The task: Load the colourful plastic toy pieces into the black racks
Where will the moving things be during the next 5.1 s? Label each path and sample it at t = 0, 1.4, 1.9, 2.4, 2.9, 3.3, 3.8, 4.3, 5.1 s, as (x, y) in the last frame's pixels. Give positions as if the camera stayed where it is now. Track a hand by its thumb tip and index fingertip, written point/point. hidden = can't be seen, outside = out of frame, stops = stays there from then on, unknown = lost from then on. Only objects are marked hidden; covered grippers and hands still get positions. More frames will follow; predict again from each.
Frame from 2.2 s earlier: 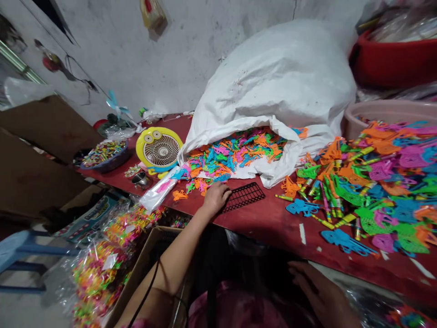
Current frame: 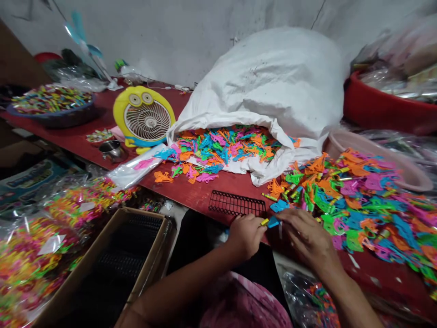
black plastic rack: (237, 204) (239, 205) (241, 206) (246, 208) (238, 212) stops
blue plastic toy piece: (272, 222) (229, 192) (217, 194) (220, 193) (216, 187) stops
left hand: (265, 227)/(266, 226) (217, 211)/(215, 204) (214, 212)/(213, 205) (215, 212)/(214, 206) (214, 198)/(212, 199) stops
right hand: (287, 224)/(276, 215) (219, 201)/(226, 201) (212, 204)/(219, 210) (212, 204)/(214, 207) (284, 203)/(276, 199) (264, 193)/(264, 193) (310, 191)/(315, 194) (283, 211)/(282, 198) (258, 185)/(258, 181)

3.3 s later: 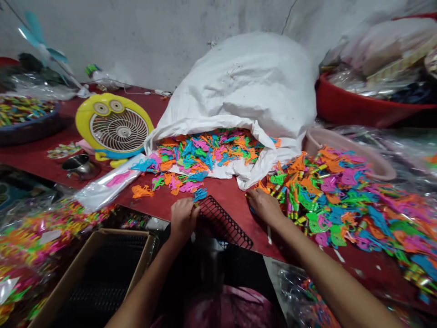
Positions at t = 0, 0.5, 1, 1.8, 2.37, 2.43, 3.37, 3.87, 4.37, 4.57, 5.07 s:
black plastic rack: (224, 221) (224, 223) (224, 222) (226, 223) (222, 224) (219, 222) (211, 227) (211, 225) (211, 228) stops
pink and green toy piece: hidden hidden hidden (234, 192) (226, 192) (226, 192) (217, 189) stops
right hand: (251, 198)/(251, 197) (294, 192)/(298, 194) (270, 215)/(269, 201) (243, 191)/(243, 186) (237, 202)/(235, 202) (240, 202)/(236, 201) (213, 200)/(217, 202) (213, 201)/(220, 205) (212, 200)/(215, 203) (210, 201)/(213, 205) (211, 200)/(218, 204)

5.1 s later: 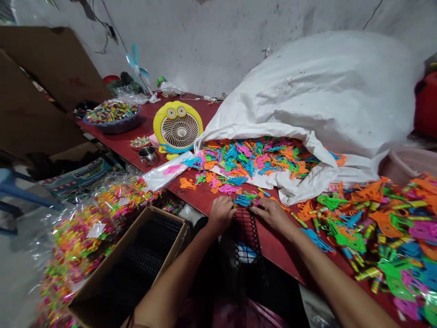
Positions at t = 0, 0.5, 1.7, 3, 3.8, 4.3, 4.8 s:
black plastic rack: (247, 236) (250, 234) (244, 236) (245, 226) (271, 237) (264, 239) (258, 237)
blue plastic toy piece: (242, 200) (245, 201) (248, 198) (256, 193) (242, 199) stops
pink and green toy piece: (254, 198) (256, 197) (261, 196) (267, 196) (245, 190) (242, 191) (241, 191)
orange and green toy piece: hidden hidden hidden hidden (272, 206) (272, 228) (259, 216)
left hand: (236, 208)/(233, 212) (234, 210)/(230, 204) (254, 241)/(255, 217) (250, 243)/(260, 213) (267, 230)/(255, 209) (255, 231)/(257, 214) (254, 232)/(256, 226)
right hand: (250, 207)/(256, 213) (253, 206)/(258, 213) (257, 208)/(260, 213) (259, 208)/(263, 214) (283, 211)/(278, 208) (280, 232)/(277, 235) (264, 229)/(262, 229)

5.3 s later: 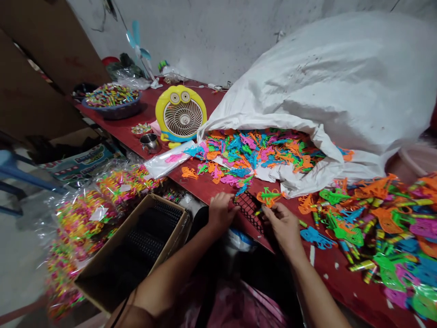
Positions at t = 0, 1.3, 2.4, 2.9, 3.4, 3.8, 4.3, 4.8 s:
black plastic rack: (255, 216) (263, 238) (256, 262) (241, 215) (222, 202) stops
blue plastic toy piece: (242, 190) (249, 207) (257, 232) (256, 188) stops
pink and green toy piece: (244, 183) (250, 197) (279, 225) (269, 189) (263, 188) (261, 187) (263, 190) (264, 191)
orange and green toy piece: (269, 196) (273, 182) (263, 187) stops
left hand: (239, 206)/(234, 199) (239, 220)/(240, 219) (255, 236)/(253, 226) (246, 198)/(241, 187) (255, 215)/(249, 194) (252, 211)/(249, 194) stops
right hand: (264, 206)/(266, 212) (281, 201)/(284, 196) (272, 239)/(270, 242) (263, 200)/(267, 211) (255, 201)/(258, 210) (254, 203)/(257, 211) (256, 205)/(263, 215) (253, 204)/(256, 212)

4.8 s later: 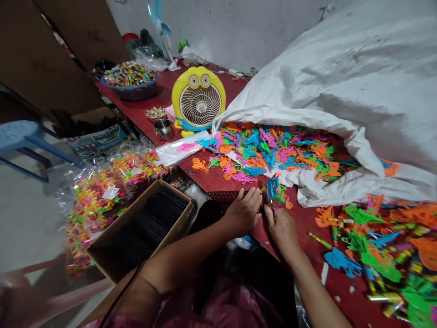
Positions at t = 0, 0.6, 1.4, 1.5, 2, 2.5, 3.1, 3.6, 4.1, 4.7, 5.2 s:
black plastic rack: (229, 198) (230, 198) (237, 201) (246, 204) (250, 224) (268, 227) (293, 242) (309, 272) (317, 272) stops
blue plastic toy piece: (272, 189) (272, 189) (266, 186) (262, 183) (254, 182) (261, 184) (272, 207) (281, 225) stops
pink and green toy piece: (280, 196) (279, 196) (275, 192) (271, 189) (266, 182) (273, 182) (282, 199) (291, 214) stops
orange and green toy piece: (281, 193) (281, 193) (281, 193) (281, 193) (281, 193) (300, 204) (330, 220) (332, 247) (298, 242) (299, 235) hidden
left hand: (263, 215)/(263, 197) (262, 216)/(262, 197) (251, 215)/(250, 194) (249, 212)/(248, 194) (253, 214)/(246, 200) (251, 201)/(248, 187) (265, 221)/(259, 223) (266, 236)/(270, 239) (268, 235)/(269, 240) (265, 238)/(269, 243) (286, 242)/(275, 234)
right hand: (266, 209)/(267, 216) (268, 211)/(268, 212) (264, 210)/(264, 212) (273, 210)/(271, 205) (281, 201)/(284, 195) (307, 218)/(305, 216) (310, 224)/(319, 240) (300, 247)/(300, 259) (281, 244)/(284, 260) (279, 241)/(281, 252) unknown

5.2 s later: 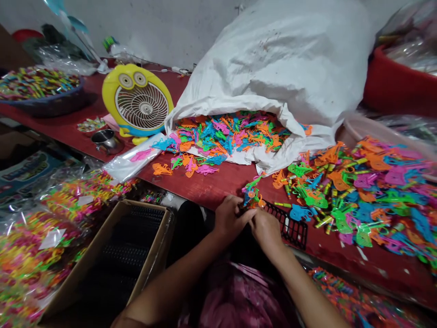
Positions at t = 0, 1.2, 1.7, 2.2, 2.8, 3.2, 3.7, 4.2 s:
black plastic rack: (280, 223) (241, 201) (235, 207) (235, 210) (233, 218) stops
blue plastic toy piece: (247, 197) (234, 177) (235, 177) (240, 177) stops
pink and green toy piece: (252, 186) (243, 172) (242, 172) (247, 172) stops
blue plastic toy piece: (299, 213) (284, 211) (284, 187) (279, 188) (260, 191) (257, 186) (259, 190) (255, 192)
left hand: (253, 210)/(244, 207) (230, 189)/(231, 180) (231, 188)/(232, 182) (232, 189)/(231, 178) (235, 190)/(233, 185) stops

